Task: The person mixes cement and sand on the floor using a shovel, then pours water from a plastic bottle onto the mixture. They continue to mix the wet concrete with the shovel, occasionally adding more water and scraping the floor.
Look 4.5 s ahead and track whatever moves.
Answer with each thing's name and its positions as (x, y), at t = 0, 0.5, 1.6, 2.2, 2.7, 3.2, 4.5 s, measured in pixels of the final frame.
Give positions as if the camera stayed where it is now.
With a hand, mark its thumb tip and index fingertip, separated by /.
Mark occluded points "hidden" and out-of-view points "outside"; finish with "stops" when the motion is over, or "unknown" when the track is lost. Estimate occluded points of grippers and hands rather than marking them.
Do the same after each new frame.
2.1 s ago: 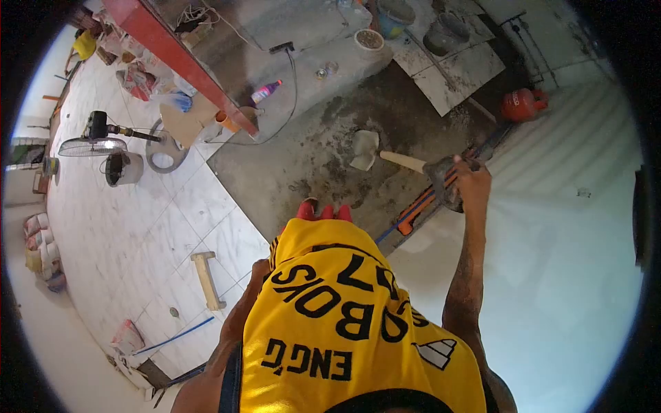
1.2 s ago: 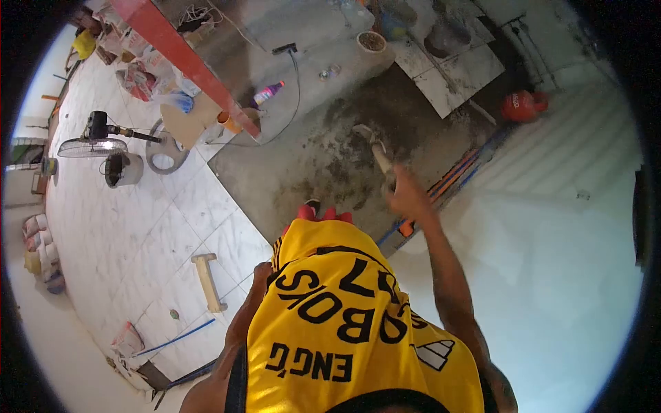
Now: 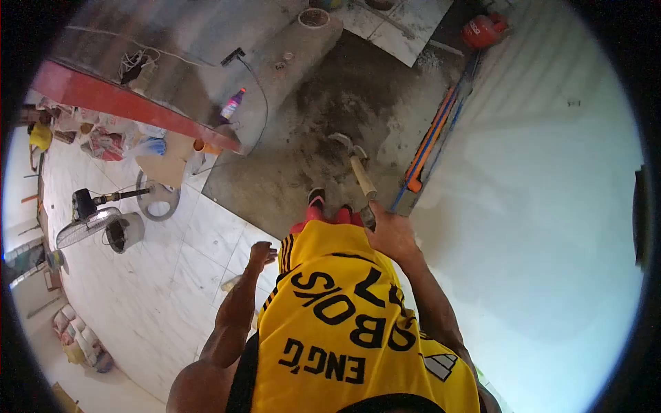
shovel with wooden shaft and black D-handle: (362, 178) (376, 207) (332, 109) (308, 223) (250, 274) (284, 217) (277, 241)
left hand: (269, 243)/(271, 244) (262, 258)/(262, 256) (250, 149)/(247, 154) (326, 177)/(322, 186) (263, 263)/(262, 263) (303, 198)/(300, 197) (298, 216)/(295, 217)
right hand: (366, 229)/(375, 206) (371, 248)/(386, 228) (331, 133)/(346, 147) (310, 328)/(316, 323) (219, 350)/(213, 347) (255, 283)/(254, 284) (245, 309)/(243, 311)

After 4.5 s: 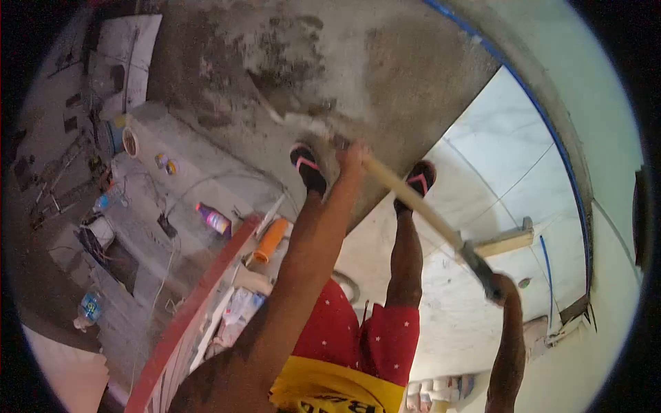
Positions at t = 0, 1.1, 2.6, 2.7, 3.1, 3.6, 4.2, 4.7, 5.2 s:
shovel with wooden shaft and black D-handle: (398, 187) (333, 175) (380, 108) (355, 90) (259, 116) (247, 183) (318, 196) (472, 228) (353, 136)
left hand: (359, 138)/(361, 142) (305, 131)/(309, 135) (352, 80)/(357, 84) (324, 55)/(329, 59) (249, 73)/(251, 81) (254, 106)/(258, 112) (308, 117)/(304, 124) (453, 168)/(451, 171) (322, 103)/(327, 105)
right hand: (487, 283)/(487, 286) (425, 267)/(421, 272) (496, 223)/(504, 221) (501, 204)/(504, 207) (354, 300)/(342, 283) outside (405, 401)/(402, 393) (529, 390)/(526, 385) (478, 216)/(473, 222)

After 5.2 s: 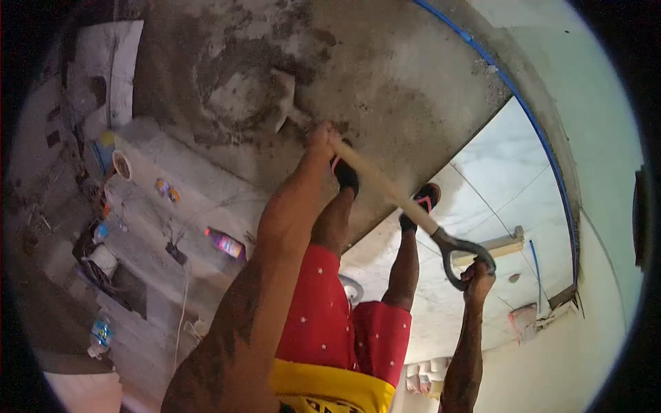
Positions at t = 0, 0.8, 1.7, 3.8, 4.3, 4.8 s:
shovel with wooden shaft and black D-handle: (377, 181) (382, 238) (354, 207) (282, 104) (361, 276) (491, 197)
left hand: (338, 134)/(343, 136) (321, 193)/(329, 199) (334, 170)/(331, 166) (250, 65)/(263, 71) (306, 126)/(309, 134) (391, 83)/(391, 91)
right hand: (483, 260)/(478, 263) (470, 292)/(469, 296) (439, 280)/(435, 285) unknown

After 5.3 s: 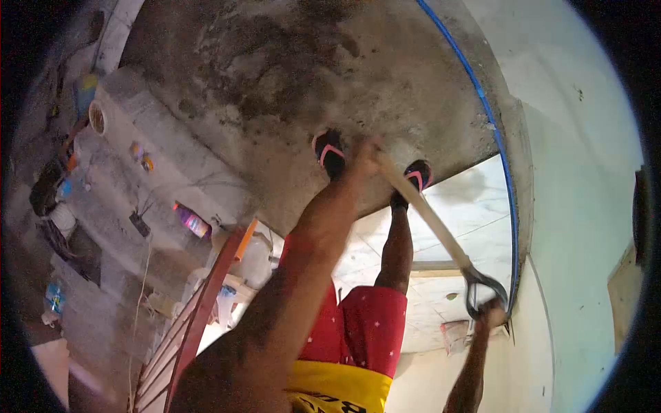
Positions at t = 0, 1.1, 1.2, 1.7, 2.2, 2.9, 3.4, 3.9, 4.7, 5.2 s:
shovel with wooden shaft and black D-handle: (416, 201) (336, 157) (346, 139) (475, 255) (397, 161) (373, 203) (455, 245) (351, 155) (360, 208) (482, 233)
left hand: (384, 154)/(380, 151) (242, 66)/(247, 71) (294, 74)/(297, 76) (470, 204)/(469, 211) (364, 137)/(361, 135) (328, 142)/(333, 145) (454, 214)/(452, 218) (336, 114)/(342, 116) (306, 140)/(311, 149) (479, 188)/(476, 189)
right hand: (486, 301)/(487, 300) (468, 265)/(468, 260) (458, 263)/(459, 259) (509, 351)/(505, 356) (493, 253)/(487, 262) (450, 289)/(450, 291) (509, 348)/(503, 352) (457, 251)/(455, 257) (448, 288)/(447, 291) (525, 334)/(518, 338)

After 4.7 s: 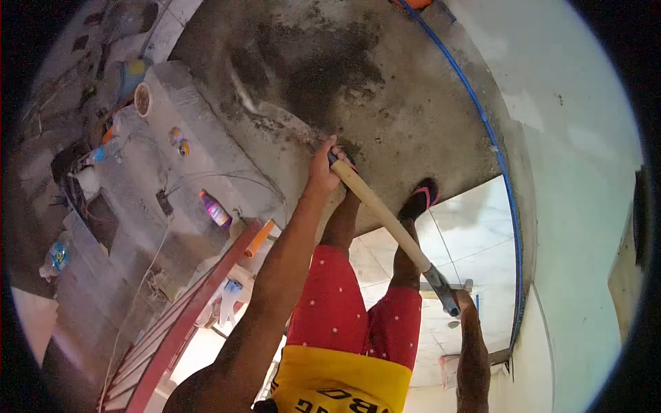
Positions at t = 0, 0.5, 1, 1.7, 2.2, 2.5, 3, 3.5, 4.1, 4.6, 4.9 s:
shovel with wooden shaft and black D-handle: (370, 201) (481, 237) (422, 105) (222, 215) (159, 189) (68, 222) hidden hidden hidden hidden (70, 66)
left hand: (332, 134)/(334, 143) (476, 193)/(474, 195) (387, 69)/(386, 73) (253, 153)/(267, 162) (223, 154)/(235, 155) (128, 162)/(144, 159) (35, 149)/(47, 138) (142, 4)/(155, 0) (136, 1)/outside unknown
right hand: (448, 293)/(447, 297) (524, 345)/(517, 348) (537, 203)/(532, 210) (300, 412)/(295, 402) (209, 404)/(195, 382) unknown

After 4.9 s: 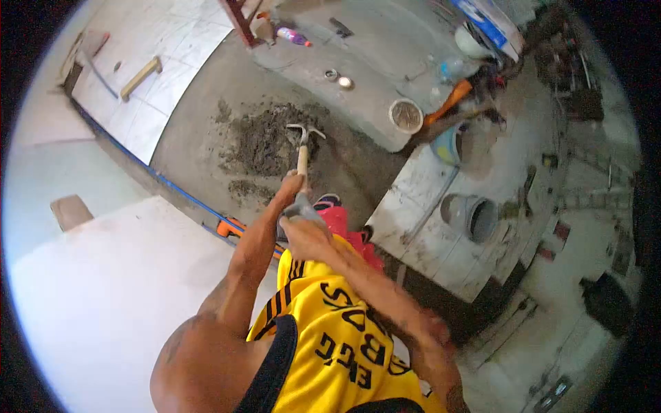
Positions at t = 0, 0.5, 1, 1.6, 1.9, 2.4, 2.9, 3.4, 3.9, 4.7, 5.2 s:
shovel with wooden shaft and black D-handle: (302, 170) (302, 188) (290, 185) (325, 186) (356, 174) (358, 167) (358, 174) (335, 175) (321, 185) (302, 218) (275, 241)
clear plastic bottle: hidden hidden hidden hidden hidden hidden hidden hidden hidden (473, 213) (354, 189)
left hand: (306, 175)/(307, 171) (304, 195)/(306, 193) (284, 195)/(289, 194) (340, 189)/(328, 182) (341, 166)/(335, 164) (328, 170)/(327, 160) (389, 208)/(371, 203) (371, 218)/(345, 213) (331, 237)/(308, 230) (253, 284)/(236, 276) (247, 301)/(236, 297)
right hand: (293, 243)/(294, 229) (305, 277)/(305, 258) (282, 244)/(295, 218) (344, 202)/(352, 179) (438, 221)/(442, 215) (485, 236)/(484, 236) (475, 212)/(477, 209) (466, 206)/(467, 203) (469, 221)/(469, 219) (483, 219)/(484, 212) (353, 176)/(361, 169)

